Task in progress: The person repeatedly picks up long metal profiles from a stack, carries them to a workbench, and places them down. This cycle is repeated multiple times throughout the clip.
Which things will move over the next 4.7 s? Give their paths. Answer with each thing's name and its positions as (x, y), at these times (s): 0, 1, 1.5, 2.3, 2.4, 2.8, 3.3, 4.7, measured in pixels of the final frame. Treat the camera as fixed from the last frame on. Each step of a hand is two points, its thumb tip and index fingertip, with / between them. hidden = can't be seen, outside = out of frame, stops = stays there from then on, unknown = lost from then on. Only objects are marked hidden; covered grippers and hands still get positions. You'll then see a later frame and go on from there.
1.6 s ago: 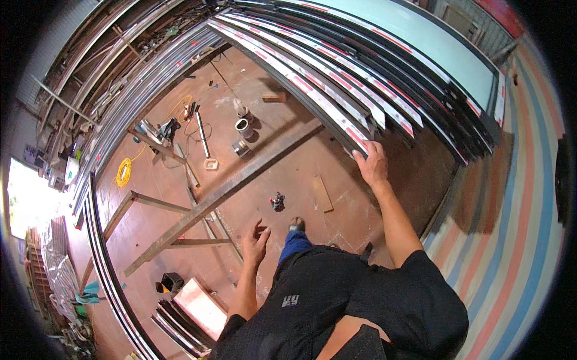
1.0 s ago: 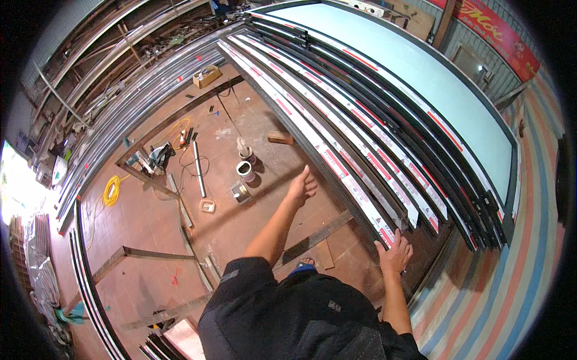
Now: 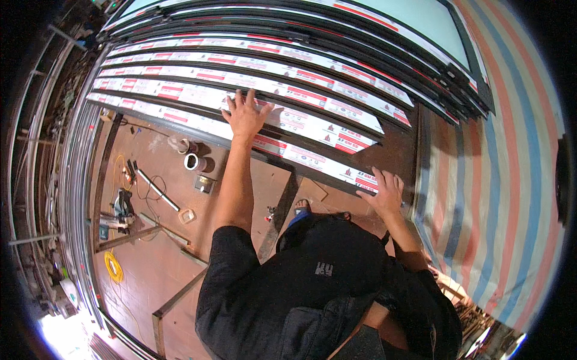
long black metal profile with white and red film: (221, 132) (191, 139) (182, 129) (467, 340) (473, 335) (486, 320) (485, 342) outside
long black metal profile with white and red film: (243, 108) (256, 91) (256, 91) (256, 91) (256, 91) (256, 91) hidden hidden
left hand: (272, 107)/(249, 90) (191, 147)/(209, 132) (178, 190)/(210, 140) (450, 349)/(485, 321) (456, 346)/(487, 319) (466, 332)/(492, 310) (461, 349)/(476, 340) outside
right hand: (361, 194)/(376, 169) (381, 225)/(399, 203) (380, 239)/(398, 220) (334, 345)/(331, 344) (319, 354)/(316, 351) (313, 340)/(311, 336) outside outside

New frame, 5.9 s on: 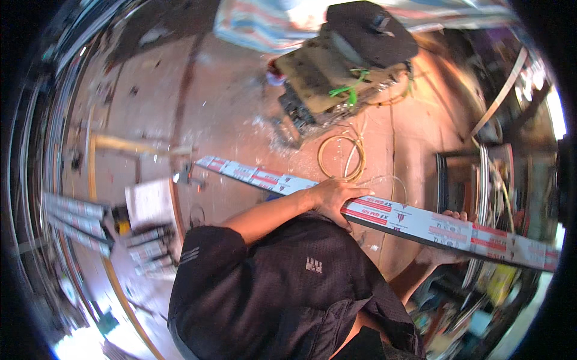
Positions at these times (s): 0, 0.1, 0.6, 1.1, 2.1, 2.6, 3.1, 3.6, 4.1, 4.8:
long black metal profile with white and red film: (415, 225) (407, 216) (348, 220) (254, 257) (265, 256) (268, 235) (267, 231) (265, 232) (267, 230) (267, 223)
left hand: (344, 230)/(369, 192) (352, 231)/(372, 189) (338, 266)/(319, 220) (247, 271)/(252, 262) (244, 302)/(251, 312) (238, 289)/(246, 295) (238, 284)/(247, 291) (238, 274)/(247, 282) stops
right hand: (475, 258)/(474, 215) (482, 244)/(476, 205) (479, 120)/(447, 102) (263, 160)/(247, 152) (286, 146)/(291, 147) (292, 128)/(301, 130) (295, 124)/(300, 128) (304, 111)/(307, 116) (297, 128)/(301, 130) (294, 130)/(300, 135)

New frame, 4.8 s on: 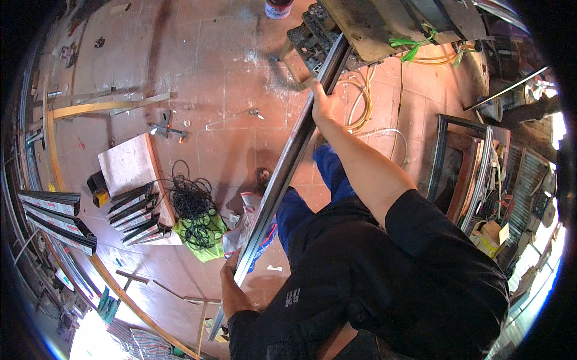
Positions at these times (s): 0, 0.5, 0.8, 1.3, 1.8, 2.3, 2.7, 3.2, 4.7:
long black metal profile with white and red film: (274, 193) (271, 194) (272, 190) (273, 193) (268, 199) (263, 205) (264, 202) (218, 232) (214, 291)
left hand: (240, 245)/(249, 256) (240, 236)/(249, 246) (240, 236)/(248, 245) (241, 240)/(248, 249) (241, 243)/(247, 251) (239, 247)/(244, 251) (237, 246)/(242, 255) (208, 299)/(208, 294) (200, 355)/outside
right hand: (314, 80)/(318, 85) (311, 82)/(319, 86) (311, 82)/(319, 87) (310, 81)/(318, 87) (311, 78)/(320, 85) (310, 79)/(319, 84) (309, 85)/(315, 90) (258, 99)/(240, 107) (235, 105)/(230, 119)

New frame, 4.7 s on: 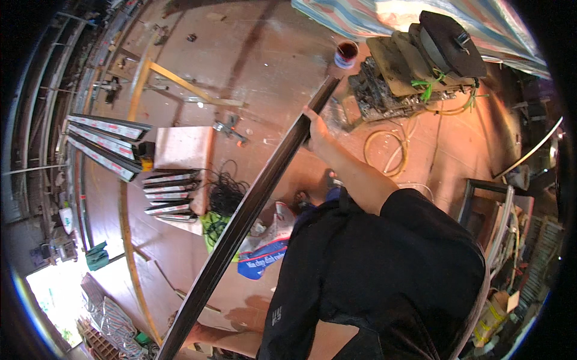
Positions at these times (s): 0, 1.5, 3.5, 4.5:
long black metal profile with white and red film: (233, 238) (301, 224) (299, 213) (297, 211)
left hand: (174, 314)/(168, 324) (237, 295)/(244, 283) (226, 289)/(231, 279) (230, 266)/(239, 255)
right hand: (306, 104)/(298, 115) (357, 122)/(359, 127) (358, 121)/(366, 123) (359, 118)/(364, 123)

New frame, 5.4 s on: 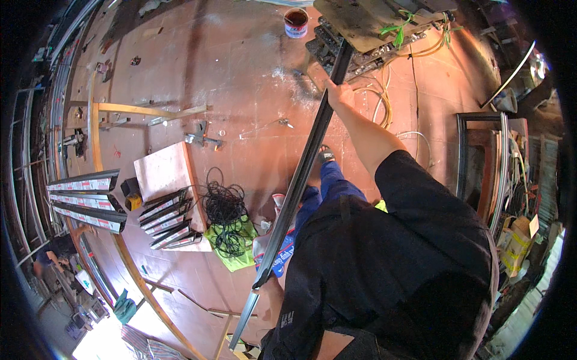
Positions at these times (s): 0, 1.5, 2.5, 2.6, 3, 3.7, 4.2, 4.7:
long black metal profile with white and red film: (290, 207) (158, 299) (106, 144) (99, 144) (68, 165) (60, 164) (64, 164) (95, 222)
left hand: (243, 248)/(256, 235) (145, 342)/(132, 315) (126, 127)/(134, 125) (128, 124)/(133, 127) (133, 155)/(123, 149) (107, 147)/(95, 158) (112, 165)/(102, 168) (91, 136)/(91, 150)
right hand: (326, 79)/(337, 87) (300, 126)/(291, 100) (325, 116)/(331, 96) (288, 111)/(293, 88) (120, 133)/(123, 126) (167, 98)/(173, 99) (230, 16)/(236, 19) (198, 10)/(203, 12)

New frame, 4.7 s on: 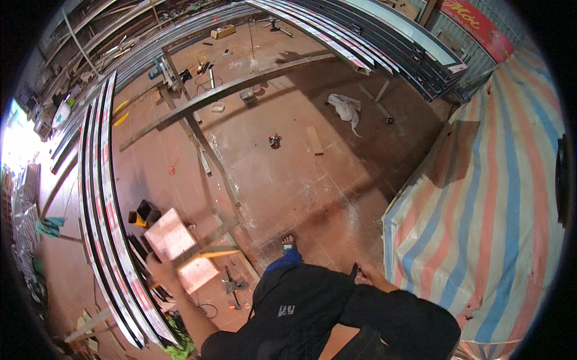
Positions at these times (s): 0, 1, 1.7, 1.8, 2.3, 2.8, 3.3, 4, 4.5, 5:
long black metal profile with white and red film: (317, 34) (319, 12) (296, 6) (294, 6) (298, 11) (276, 18) (333, 41) (475, 173) outside hidden
left hand: (165, 249)/(153, 253) (243, 205)/(242, 211) (298, 49)/(296, 55) (302, 45)/(300, 51) (300, 40)/(301, 45) (257, 36)/(266, 39) (315, 12)/(321, 18) (461, 143)/(472, 160) (462, 322)/(451, 345) outside
right hand: (356, 257)/(355, 263) (347, 72)/(356, 63) (343, 82)/(354, 76) (345, 81)/(355, 79) (357, 100)/(368, 99) (346, 100)/(360, 103) (342, 158)/(360, 158) (341, 249)/(341, 271) (248, 269)/(247, 264) (254, 346)/(254, 341)

